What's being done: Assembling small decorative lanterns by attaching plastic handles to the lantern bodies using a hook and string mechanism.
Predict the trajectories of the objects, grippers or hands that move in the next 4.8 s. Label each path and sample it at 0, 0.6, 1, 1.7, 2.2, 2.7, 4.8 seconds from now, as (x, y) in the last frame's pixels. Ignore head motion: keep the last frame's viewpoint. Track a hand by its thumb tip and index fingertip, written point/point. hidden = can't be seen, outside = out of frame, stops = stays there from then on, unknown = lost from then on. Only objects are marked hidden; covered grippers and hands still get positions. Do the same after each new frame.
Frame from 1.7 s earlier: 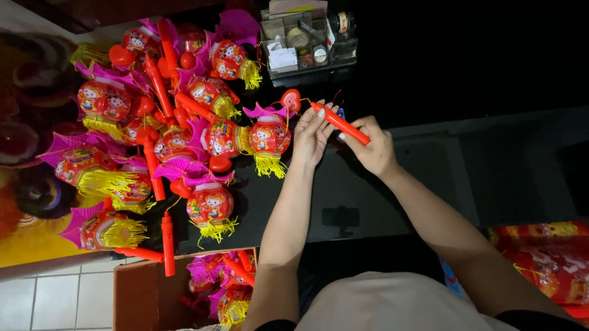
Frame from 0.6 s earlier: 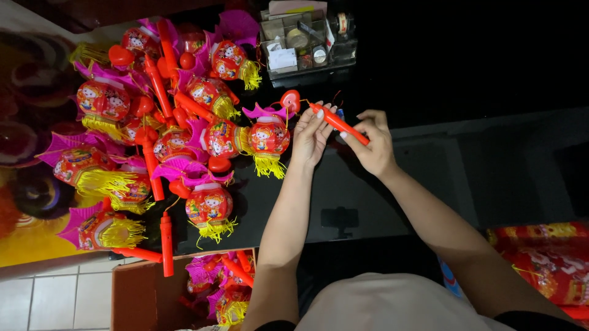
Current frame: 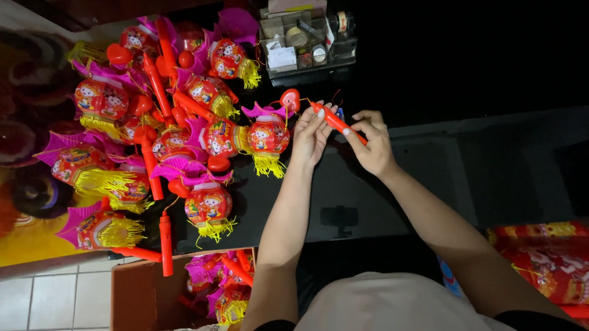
red lantern with pink roof: (268, 137) (268, 137) (288, 134) (228, 282) (225, 286) (235, 308) (235, 308)
red plastic lantern handle: (339, 123) (339, 116) (337, 118) (255, 230) (228, 264) (230, 258) (230, 258)
red lantern with pink roof: (222, 138) (222, 138) (222, 138) (222, 138) (222, 138) (222, 138) (327, 156)
left hand: (323, 113)/(322, 104) (326, 117)/(325, 100) (332, 181)/(336, 171) (244, 291)/(222, 272) (236, 283)/(220, 298) (227, 273)/(194, 293) (317, 158)/(321, 142)
right hand: (345, 129)/(350, 130) (351, 126)/(351, 124) (347, 138)/(334, 119) (263, 244)/(254, 230) (248, 286)/(229, 270) (229, 165)/(226, 131) unknown

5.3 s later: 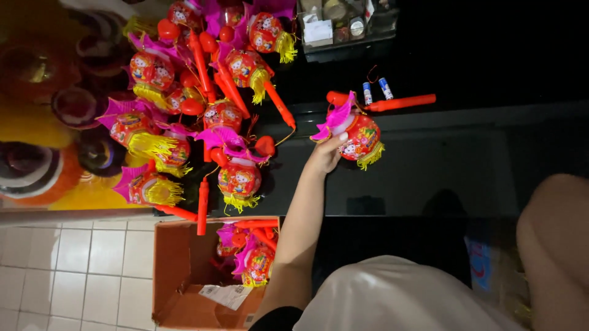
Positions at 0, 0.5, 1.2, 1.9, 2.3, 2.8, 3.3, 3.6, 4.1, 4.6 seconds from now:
red lantern with pink roof: (356, 136) (344, 150) (338, 170) (317, 134) (318, 135) (323, 138) (318, 139) (295, 134) stops
red plastic lantern handle: (403, 102) (403, 102) (374, 109) (387, 118) (386, 112) (386, 113) (382, 112) (374, 109) (379, 108) (369, 109)
left hand: (347, 133)/(353, 117) (343, 138)/(356, 117) (308, 140)/(325, 122) (308, 120)/(315, 120) (308, 121)/(316, 115) (311, 124)/(322, 117) (314, 123)/(303, 105) (307, 121)/(278, 112) (366, 97)/(371, 84) (357, 104)/(360, 91)

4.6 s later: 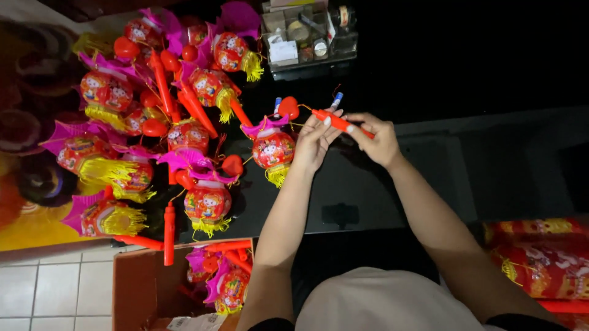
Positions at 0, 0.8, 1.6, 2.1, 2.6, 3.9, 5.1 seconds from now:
red plastic lantern handle: (342, 124) (342, 121) (341, 120) (341, 121) (338, 121) (325, 124) (322, 150)
left hand: (331, 119)/(333, 107) (323, 117)/(327, 108) (319, 115)/(323, 107) (319, 115)/(323, 107) (316, 113)/(324, 109) (322, 111)/(321, 117) (314, 148)/(335, 130)
right hand: (349, 127)/(349, 125) (356, 119)/(361, 124) (349, 126)/(352, 119) (349, 127)/(354, 116) (350, 128)/(345, 125) (343, 94)/(345, 83) (264, 97)/(252, 98)

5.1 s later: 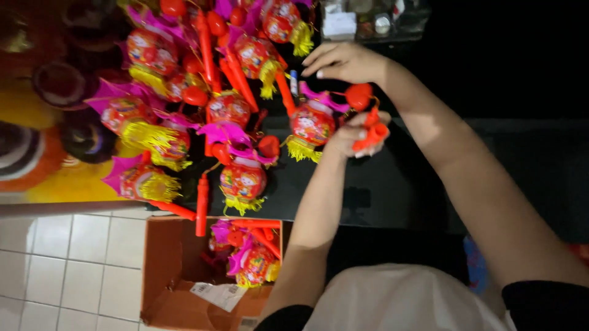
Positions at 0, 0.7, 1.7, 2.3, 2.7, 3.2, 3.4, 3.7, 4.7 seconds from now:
red plastic lantern handle: (371, 139) (369, 134) (395, 122) (398, 122) (398, 123) (400, 119) (392, 120) (397, 104) (406, 122)
blue and white battery: (294, 82) (312, 65) (434, 97) (436, 99) (435, 103) (431, 105) hidden hidden hidden
left hand: (363, 135)/(388, 118) (365, 130)/(393, 120) (401, 118)/(389, 117) (406, 122)/(390, 118) (408, 124)/(392, 119) (407, 122)/(392, 119) (380, 104)/(385, 109) (375, 99)/(386, 104) (383, 95)/(383, 97)
right hand: (318, 74)/(305, 73) (318, 72)/(317, 69) (434, 95)/(443, 84) (440, 97)/(451, 88) (439, 102)/(448, 91) (428, 105)/(436, 98) (403, 120)/(422, 86) (386, 125)/(396, 99) (406, 131)/(409, 114)

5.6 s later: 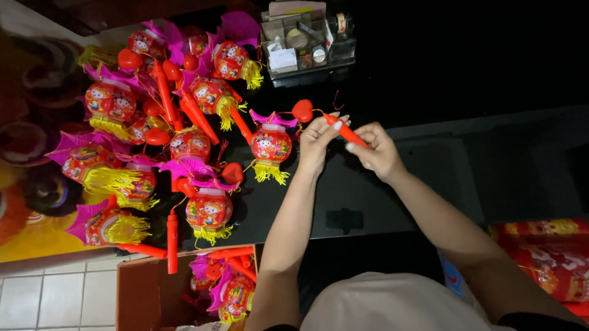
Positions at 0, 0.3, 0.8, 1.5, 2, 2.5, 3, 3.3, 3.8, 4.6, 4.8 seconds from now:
red lantern with pink roof: (271, 144) (271, 144) (271, 144) (271, 144) (271, 144) (271, 144) (271, 144) (279, 141) (300, 144) (327, 155) (330, 160)
red plastic lantern handle: (347, 133) (355, 141) (358, 146) (350, 139) (354, 144) (353, 136) (360, 143) (361, 134) (372, 129) (369, 144) (370, 147)
left hand: (342, 123)/(339, 112) (346, 130)/(345, 115) (349, 133)/(349, 119) (341, 129)/(340, 119) (343, 133)/(344, 122) (345, 129)/(346, 118) (355, 150)/(349, 128) (303, 143)/(269, 132) (316, 151)/(285, 136) (317, 164)/(319, 139) (324, 166)/(328, 139)
right hand: (354, 143)/(355, 134) (363, 135)/(353, 141) (362, 133)/(354, 143) (354, 141)/(350, 134) (361, 136)/(362, 156) (354, 142)/(352, 134) (360, 140)/(349, 139) (363, 131)/(354, 140) (372, 125)/(363, 135) (367, 133)/(359, 134) (364, 131)/(358, 135)

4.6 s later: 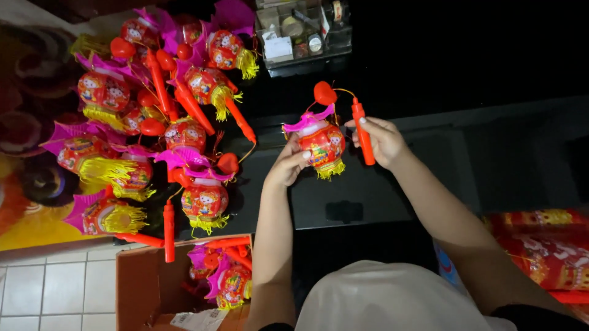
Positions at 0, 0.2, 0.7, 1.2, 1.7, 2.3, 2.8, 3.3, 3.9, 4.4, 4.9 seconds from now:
red lantern with pink roof: (321, 144) (324, 149) (323, 152) (316, 134) (322, 140) (338, 189) (332, 166) (340, 181) (336, 180) (302, 168) (276, 154)
red plastic lantern handle: (363, 132) (364, 135) (358, 138) (349, 132) (357, 136) (373, 169) (386, 175) (385, 198) (393, 178) (390, 139) (362, 132)
left hand: (310, 153)/(312, 128) (316, 155)/(321, 128) (316, 154)/(321, 131) (288, 125)/(326, 133) (324, 165)/(317, 133) (330, 196)/(337, 206) (328, 200)/(325, 158) (338, 190)/(336, 172) (324, 171)/(340, 169) (291, 153)/(292, 156) (356, 159)/(336, 136)
right hand: (360, 122)/(352, 123) (358, 120)/(352, 124) (356, 123)/(348, 128) (357, 118)/(344, 126) (353, 134)/(346, 129) (377, 193)/(365, 185) (385, 183)/(370, 164) (389, 198)/(371, 200) (394, 174)/(392, 183) (390, 121)/(360, 125) (354, 135)/(344, 122)

